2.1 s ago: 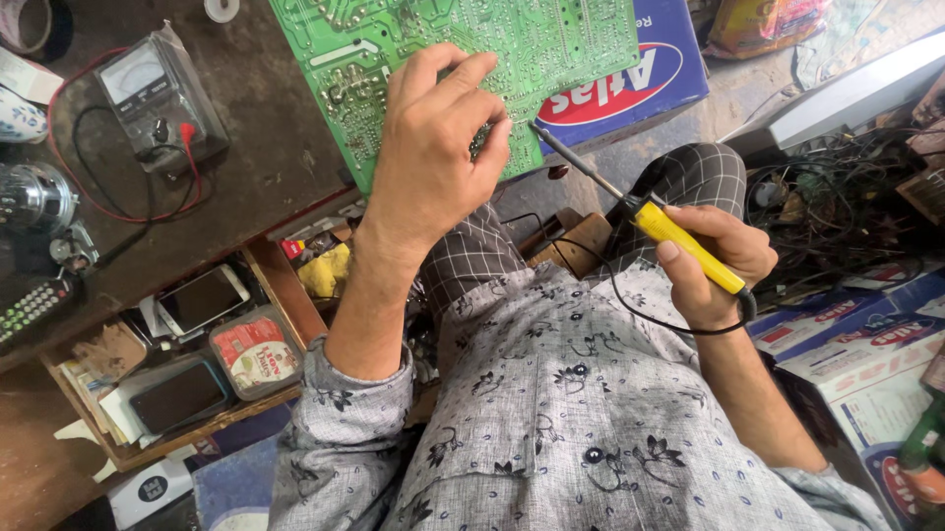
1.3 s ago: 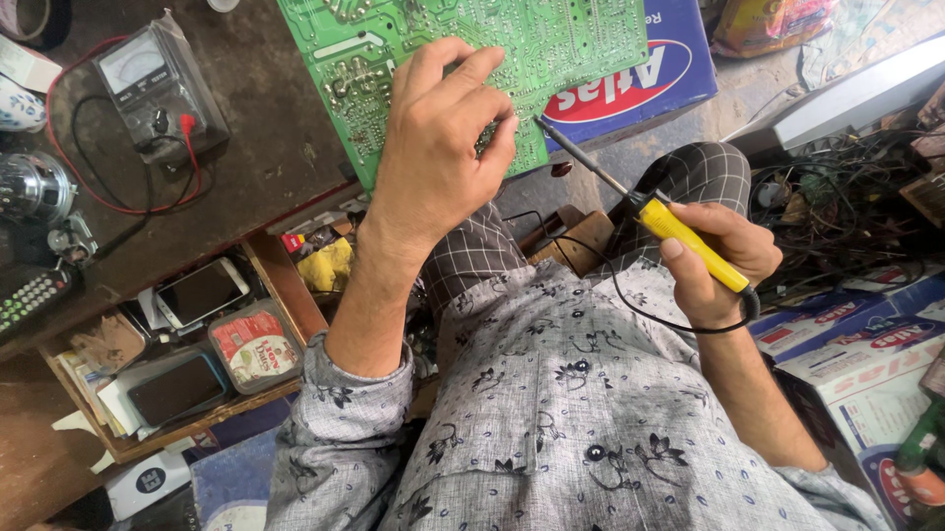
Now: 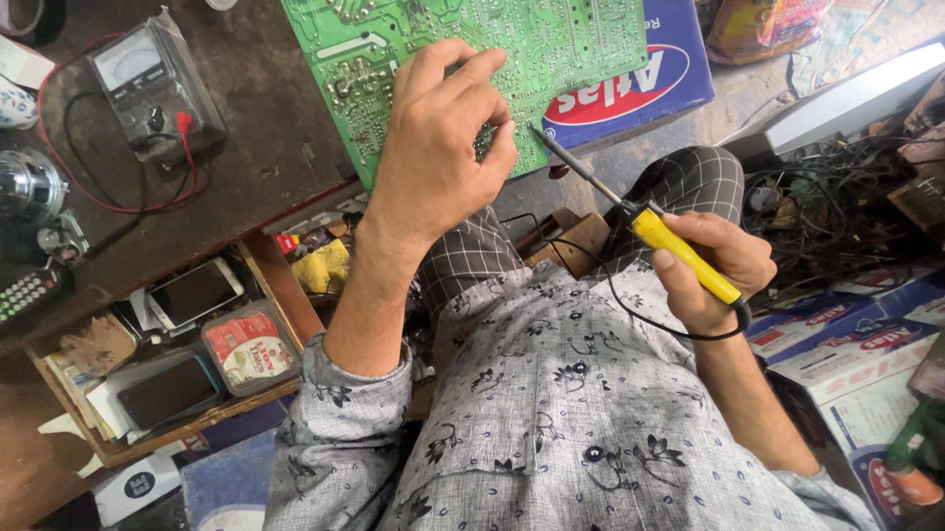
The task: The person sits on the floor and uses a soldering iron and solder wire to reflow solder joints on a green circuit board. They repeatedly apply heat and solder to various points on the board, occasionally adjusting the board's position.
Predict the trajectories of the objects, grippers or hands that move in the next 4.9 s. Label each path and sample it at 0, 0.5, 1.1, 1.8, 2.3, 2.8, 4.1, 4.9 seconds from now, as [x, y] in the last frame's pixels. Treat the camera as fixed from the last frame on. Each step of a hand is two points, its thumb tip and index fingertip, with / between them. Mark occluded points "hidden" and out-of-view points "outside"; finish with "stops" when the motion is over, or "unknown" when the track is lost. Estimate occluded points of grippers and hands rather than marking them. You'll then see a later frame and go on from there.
yellow-handled soldering iron: [650, 227] [656, 215] [664, 212] [696, 212] [698, 204] [724, 209] [735, 213] [759, 207]
left hand: [506, 125]/[492, 120] [519, 112]/[508, 111] [536, 110]/[523, 108] [563, 105]/[551, 103] [575, 98]/[563, 95] [583, 103]/[570, 101] [616, 108]/[604, 104] [617, 105]/[605, 101]
right hand: [663, 248]/[674, 220] [670, 235]/[682, 206] [678, 231]/[689, 203] [712, 232]/[719, 204] [716, 222]/[722, 194] [743, 229]/[746, 202] [753, 233]/[757, 204] [783, 227]/[782, 199]

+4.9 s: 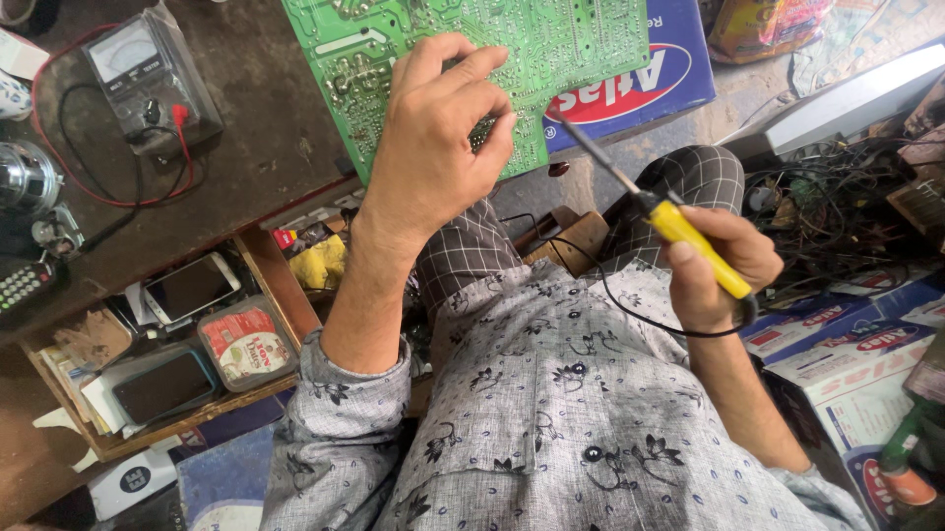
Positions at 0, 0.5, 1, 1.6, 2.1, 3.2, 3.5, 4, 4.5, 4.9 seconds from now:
yellow-handled soldering iron: [666, 218] [699, 227] [705, 225] [717, 236] [743, 236] [877, 253] [880, 259] [871, 262] [814, 264] [808, 256]
left hand: [510, 117]/[497, 113] [546, 114]/[533, 102] [561, 115]/[550, 106] [573, 114]/[557, 115] [591, 113]/[573, 107] [609, 112]/[591, 102] [516, 200]/[503, 200] [533, 210]/[519, 210] [580, 193]/[567, 199] [599, 192]/[587, 198]
right hand: [685, 239]/[689, 211] [719, 248]/[724, 218] [727, 249]/[729, 223] [740, 259]/[742, 227] [771, 262]/[770, 229] [921, 284]/[904, 250] [917, 290]/[906, 256] [916, 303]/[926, 259] [853, 293]/[858, 255] [846, 284]/[851, 248]

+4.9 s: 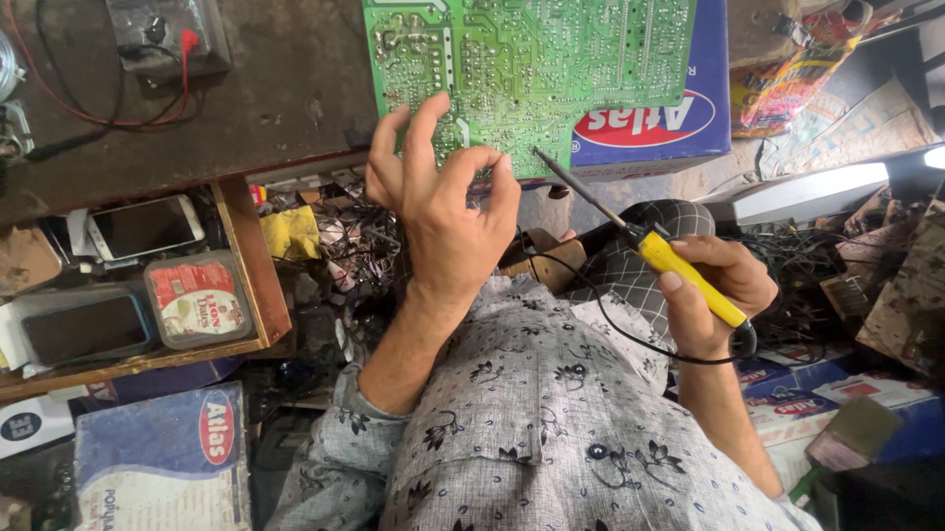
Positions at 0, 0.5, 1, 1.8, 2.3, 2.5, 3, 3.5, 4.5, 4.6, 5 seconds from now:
yellow-handled soldering iron: [654, 249] [653, 249] [667, 253] [651, 270] [645, 238] [642, 235] [636, 232] [639, 238] stops
left hand: [504, 165]/[493, 166] [517, 172]/[504, 172] [506, 170]/[496, 175] [484, 168]/[475, 171] [483, 169]/[473, 174] [484, 167]/[474, 173] [487, 166]/[477, 171] [498, 158]/[485, 163] [508, 154]/[499, 166] stops
right hand: [673, 272]/[684, 248] [671, 273]/[684, 249] [684, 275]/[698, 255] [672, 290]/[679, 268] [661, 260]/[673, 240] [657, 257]/[671, 238] [647, 256]/[663, 232] [652, 263]/[668, 242] stops

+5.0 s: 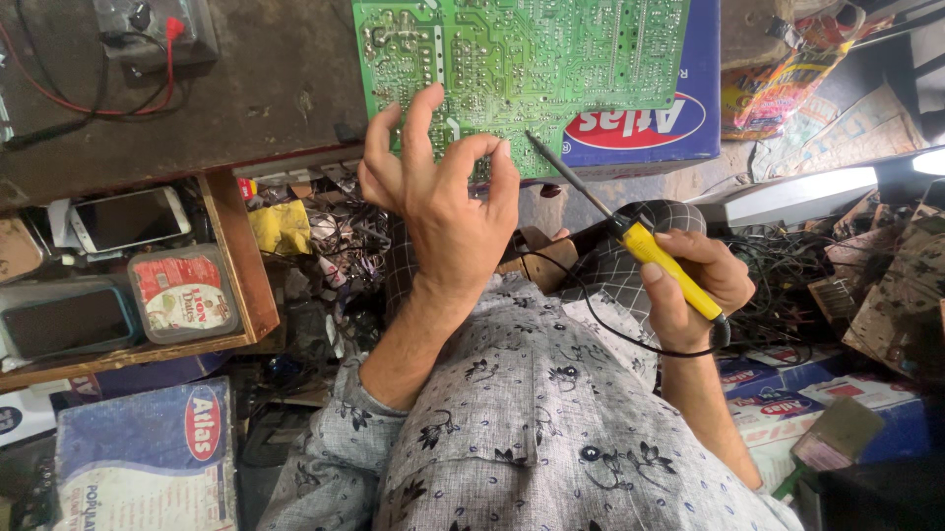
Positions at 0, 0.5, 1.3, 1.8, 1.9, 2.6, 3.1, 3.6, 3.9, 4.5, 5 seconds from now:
yellow-handled soldering iron: [638, 239] [636, 238] [636, 239] [695, 212] [692, 198] [591, 156] [585, 120] [605, 107] [594, 116] [751, 182] [712, 219]
thin solder wire: [515, 136] [515, 137] [514, 137] hidden hidden hidden [505, 174] [496, 169] [489, 167] [492, 114] [483, 106]
left hand: [502, 148]/[493, 157] [501, 152]/[490, 160] [502, 153]/[491, 160] [493, 164]/[479, 163] [489, 172]/[477, 169] [508, 204]/[507, 189] [487, 186]/[470, 179] [475, 183]/[454, 174] [470, 165]/[451, 160] [473, 123]/[454, 123] [459, 117]/[441, 114]
right hand: [655, 263]/[669, 239] [651, 262]/[664, 240] [652, 263]/[666, 239] [744, 292]/[730, 225] [719, 288]/[699, 218] [555, 221]/[545, 212] [528, 217]/[545, 184] [542, 175]/[564, 168] [523, 175]/[555, 168] [829, 314]/[776, 193] [723, 257]/[753, 222]

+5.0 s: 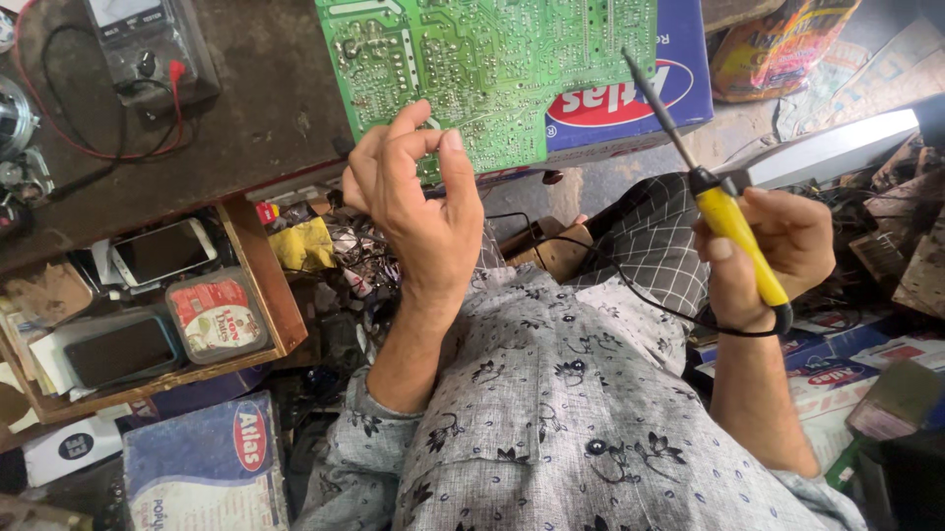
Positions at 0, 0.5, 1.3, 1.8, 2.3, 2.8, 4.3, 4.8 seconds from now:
yellow-handled soldering iron: [715, 205] [650, 217] [634, 211] [630, 213] [627, 215] [634, 219] [616, 221] [616, 222]
thin solder wire: [478, 128] [488, 128] [481, 128] [477, 127] [470, 126] [465, 127] [456, 131] [455, 132]
right hand: [728, 241]/[756, 203] [673, 238]/[682, 211] [657, 230]/[664, 205] [651, 229]/[659, 206] [649, 231]/[656, 207] [656, 238]/[664, 211] [633, 236]/[643, 210] [635, 239]/[644, 211]

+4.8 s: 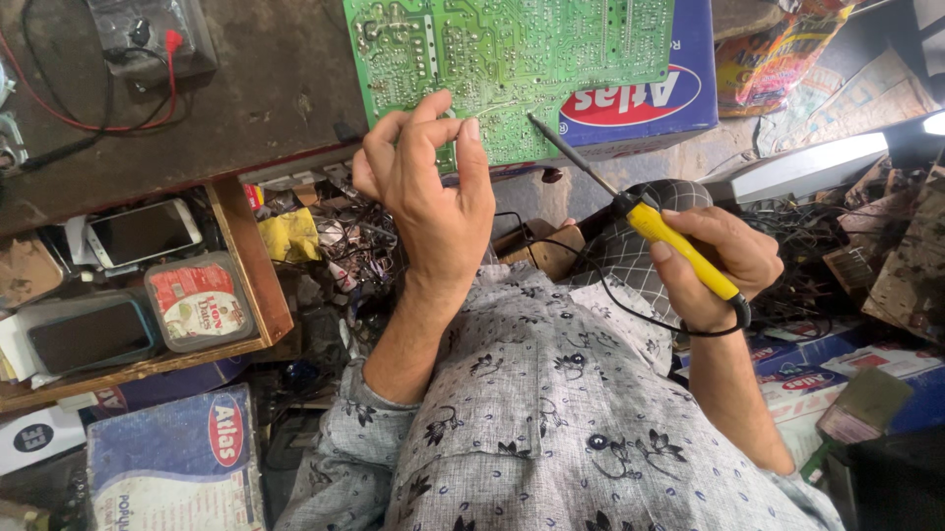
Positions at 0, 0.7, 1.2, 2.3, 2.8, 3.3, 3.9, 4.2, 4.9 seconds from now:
yellow-handled soldering iron: [644, 220] [653, 211] [648, 205] [677, 230] [646, 209] [637, 205] [634, 207] [640, 208] [911, 96]
thin solder wire: [493, 109] [494, 110] [493, 110] [442, 114] [459, 113] [474, 111] [476, 116] [474, 114] [475, 105]
left hand: [479, 128]/[460, 125] [477, 132]/[458, 128] [478, 132]/[459, 129] [417, 134]/[406, 139] [434, 132]/[421, 137] [448, 131]/[434, 136] [450, 131]/[439, 138] [450, 134]/[437, 141] [450, 123]/[437, 126]
right hand: [662, 238]/[674, 211] [675, 230]/[684, 211] [667, 224]/[678, 203] [700, 250]/[705, 229] [669, 230]/[676, 204] [657, 222]/[666, 198] [654, 226]/[663, 204] [665, 226]/[669, 206] outside/[915, 137]

